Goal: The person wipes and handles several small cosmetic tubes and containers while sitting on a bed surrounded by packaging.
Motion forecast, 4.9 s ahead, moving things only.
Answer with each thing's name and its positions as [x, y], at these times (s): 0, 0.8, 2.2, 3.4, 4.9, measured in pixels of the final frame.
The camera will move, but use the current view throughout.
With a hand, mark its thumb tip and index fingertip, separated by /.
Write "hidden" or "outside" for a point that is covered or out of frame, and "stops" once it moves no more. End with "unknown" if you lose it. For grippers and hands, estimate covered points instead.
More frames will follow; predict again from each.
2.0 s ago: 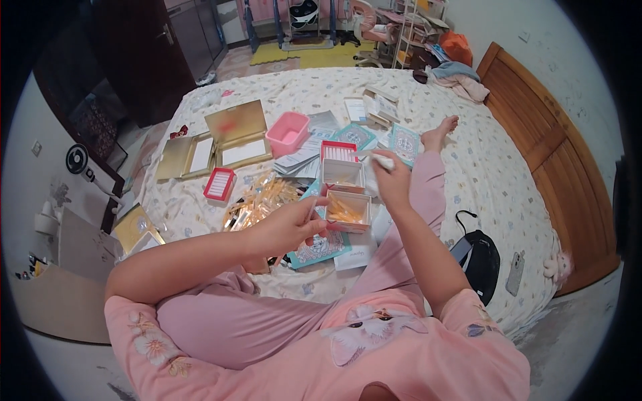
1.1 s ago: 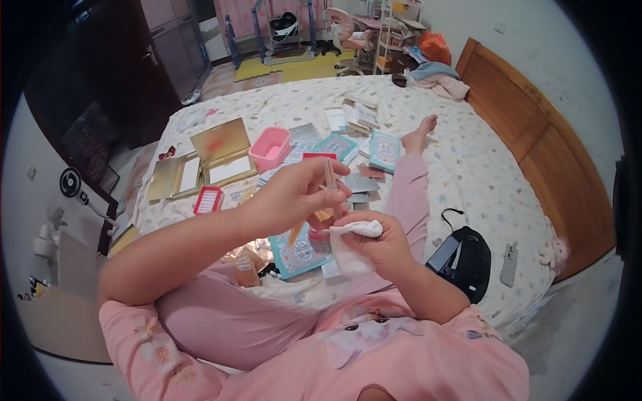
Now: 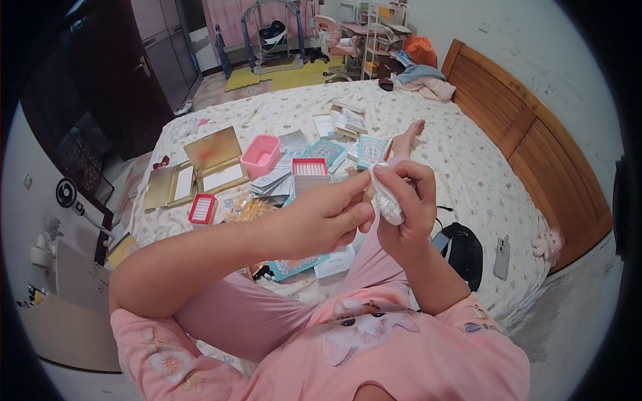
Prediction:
white tissue: [387, 202] [382, 203] [421, 207] [398, 165] [407, 202]
clear ampoule tube: [369, 187] [366, 193] [372, 154] [374, 177] [390, 172]
left hand: [374, 208]/[381, 206] [360, 216]/[377, 181] [369, 211]/[375, 170] [372, 220]/[371, 155] [376, 248]/[381, 158]
right hand: [378, 194]/[378, 170] [372, 204]/[376, 177] [407, 202]/[401, 185] [396, 161]/[390, 133] [389, 199]/[394, 167]

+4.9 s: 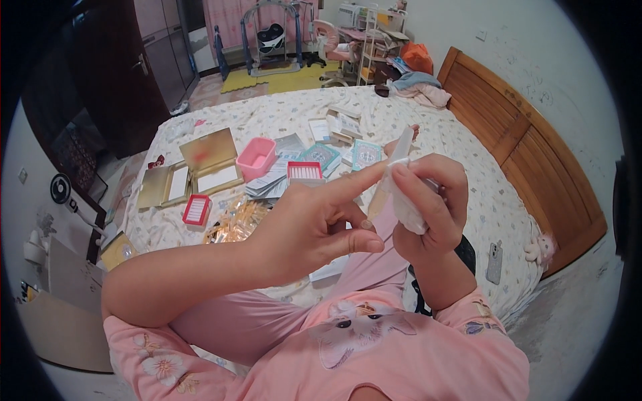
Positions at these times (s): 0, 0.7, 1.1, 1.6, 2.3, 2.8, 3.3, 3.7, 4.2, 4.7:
white tissue: [406, 204] [395, 239] [401, 213] [384, 219] [380, 213] [416, 159] [381, 155] [328, 170] [346, 223] [359, 233]
clear ampoule tube: [390, 174] [390, 165] [389, 164] [381, 162] [379, 164] [376, 155] hidden hidden hidden hidden
orange ampoule tube: hidden hidden hidden hidden hidden [310, 245] [312, 213] [315, 187] [317, 160] [345, 151]
left hand: [376, 248]/[381, 161] [369, 240]/[378, 154] [369, 232]/[379, 152] [364, 218]/[368, 163] [359, 196]/[381, 176] [351, 171]/[376, 168] [331, 148]/[319, 132] [307, 159]/[313, 122] [323, 131]/[327, 109] [356, 184]/[367, 162]
right hand: [388, 201]/[395, 170] [366, 236]/[369, 211] [375, 212]/[383, 183] [360, 222]/[367, 194] [359, 219]/[364, 188] [417, 143]/[420, 122] [376, 143]/[376, 134] [323, 173]/[321, 167] [339, 218]/[325, 206] [351, 231]/[340, 216]

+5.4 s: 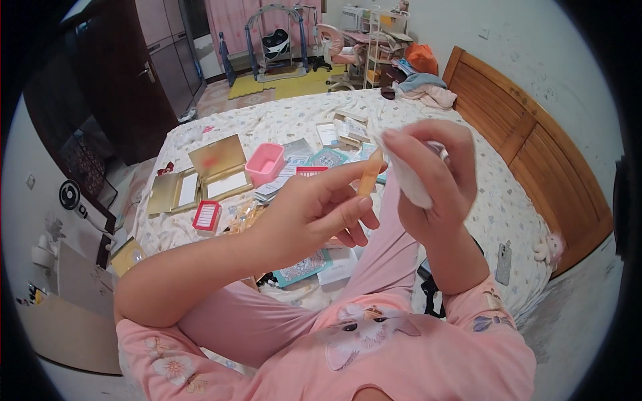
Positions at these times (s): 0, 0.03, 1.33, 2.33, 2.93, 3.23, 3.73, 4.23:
white tissue: [409, 174] [403, 171] [367, 203] [386, 168] [375, 205] [393, 164] [407, 184] [388, 200]
orange ampoule tube: [369, 174] [369, 173] [353, 152] [362, 161] [359, 151] [366, 166] [376, 174] [365, 164]
left hand: [362, 196]/[375, 175] [363, 197]/[375, 177] [343, 190]/[351, 141] [361, 210]/[359, 144] [357, 205]/[356, 139] [361, 217]/[363, 146] [363, 229]/[371, 150] [362, 227]/[364, 147]
right hand: [385, 173]/[390, 140] [380, 168]/[384, 133] [357, 199]/[347, 173] [375, 164]/[369, 135] [362, 203]/[352, 178] [381, 158]/[372, 127] [383, 177]/[380, 140] [367, 208]/[361, 175]

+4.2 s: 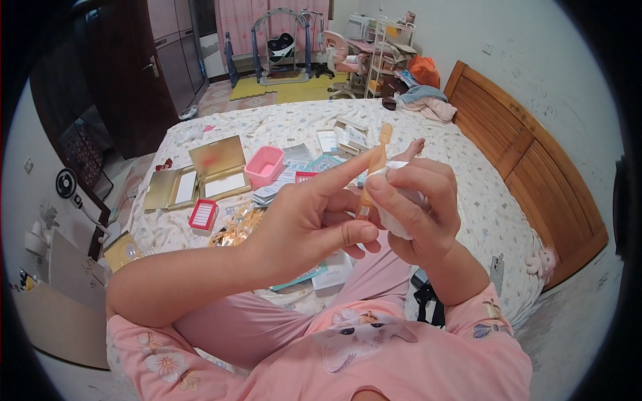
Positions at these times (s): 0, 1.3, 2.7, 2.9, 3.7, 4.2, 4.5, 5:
white tissue: [394, 206] [387, 235] [356, 230] [359, 241] [386, 176] [386, 154] [359, 196] [367, 165]
orange ampoule tube: [374, 170] [342, 165] [331, 162] [330, 161] [361, 176] [356, 172] [333, 147] [346, 172]
left hand: [368, 231]/[373, 154] [337, 153]/[350, 161] [337, 163]/[355, 156] [337, 160]/[352, 147] [358, 207]/[379, 172] [360, 196]/[366, 147] [344, 174]/[346, 126] [357, 194]/[361, 149]
right hand: [373, 213]/[372, 179] [374, 234]/[362, 218] [355, 224]/[348, 205] [353, 238]/[344, 223] [382, 197]/[370, 159] [373, 153]/[366, 117] [357, 194]/[345, 168] [367, 161]/[353, 129]

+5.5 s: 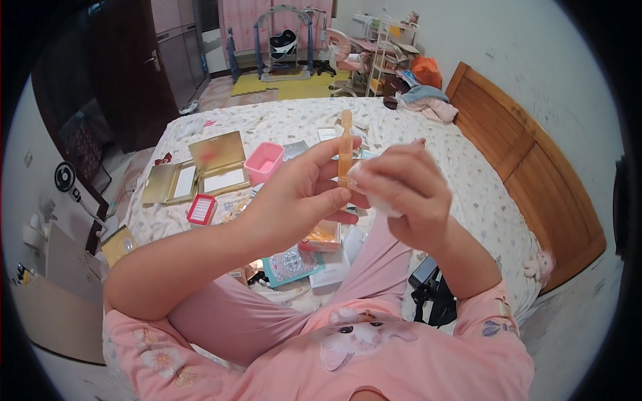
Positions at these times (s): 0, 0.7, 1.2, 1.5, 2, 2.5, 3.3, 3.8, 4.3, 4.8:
white tissue: [377, 196] [375, 201] [358, 180] [351, 203] [366, 161] [346, 202] [340, 215] [329, 225] [331, 230] [381, 243]
orange ampoule tube: [345, 153] [347, 154] [346, 179] [344, 155] [350, 174] [328, 144] [337, 168] hidden hidden hidden
left hand: [355, 188]/[358, 142] [352, 191]/[357, 145] [353, 204]/[360, 159] [351, 181]/[358, 142] [354, 171]/[365, 151] [331, 150]/[343, 143] [332, 174]/[311, 158] [321, 164]/[296, 150] [317, 159]/[292, 148] [302, 185]/[289, 167]
right hand: [378, 196]/[364, 175] [370, 199]/[359, 176] [354, 186]/[349, 154] [348, 207]/[343, 192] [363, 165]/[355, 132] [350, 198]/[338, 180] [334, 207]/[327, 192] [324, 209]/[320, 206] [327, 221]/[322, 215] [380, 233]/[378, 226]

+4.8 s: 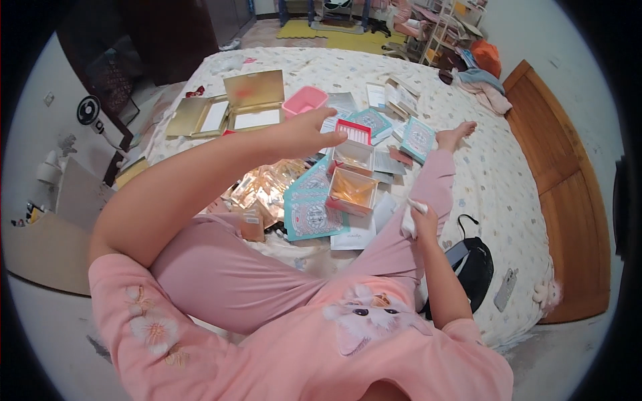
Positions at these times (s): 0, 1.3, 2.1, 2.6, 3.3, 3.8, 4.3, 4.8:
white tissue: [411, 219] [408, 225] [400, 225] [419, 197] [423, 175] [471, 162] [427, 163] [416, 181]
bunch of clear ampoule tubes: hidden hidden [261, 91] [377, 106] [375, 134] [372, 125] [360, 114] [366, 118]
orange ampoule tube: hidden hidden hidden hidden hidden [429, 142] [426, 115] [431, 117]
left hand: [347, 139]/[334, 115] [273, 189]/[284, 176] [273, 102]/[274, 104] [390, 116]/[388, 121] [401, 157]/[393, 143] [399, 161]/[408, 147] [393, 148]/[404, 139] [391, 161]/[402, 152]
right hand: [413, 208]/[413, 200] [410, 218]/[412, 211] [402, 220]/[404, 213] [422, 191]/[424, 183] [419, 152]/[424, 140] [470, 140]/[479, 132] [419, 150]/[427, 125] [409, 168]/[416, 149]

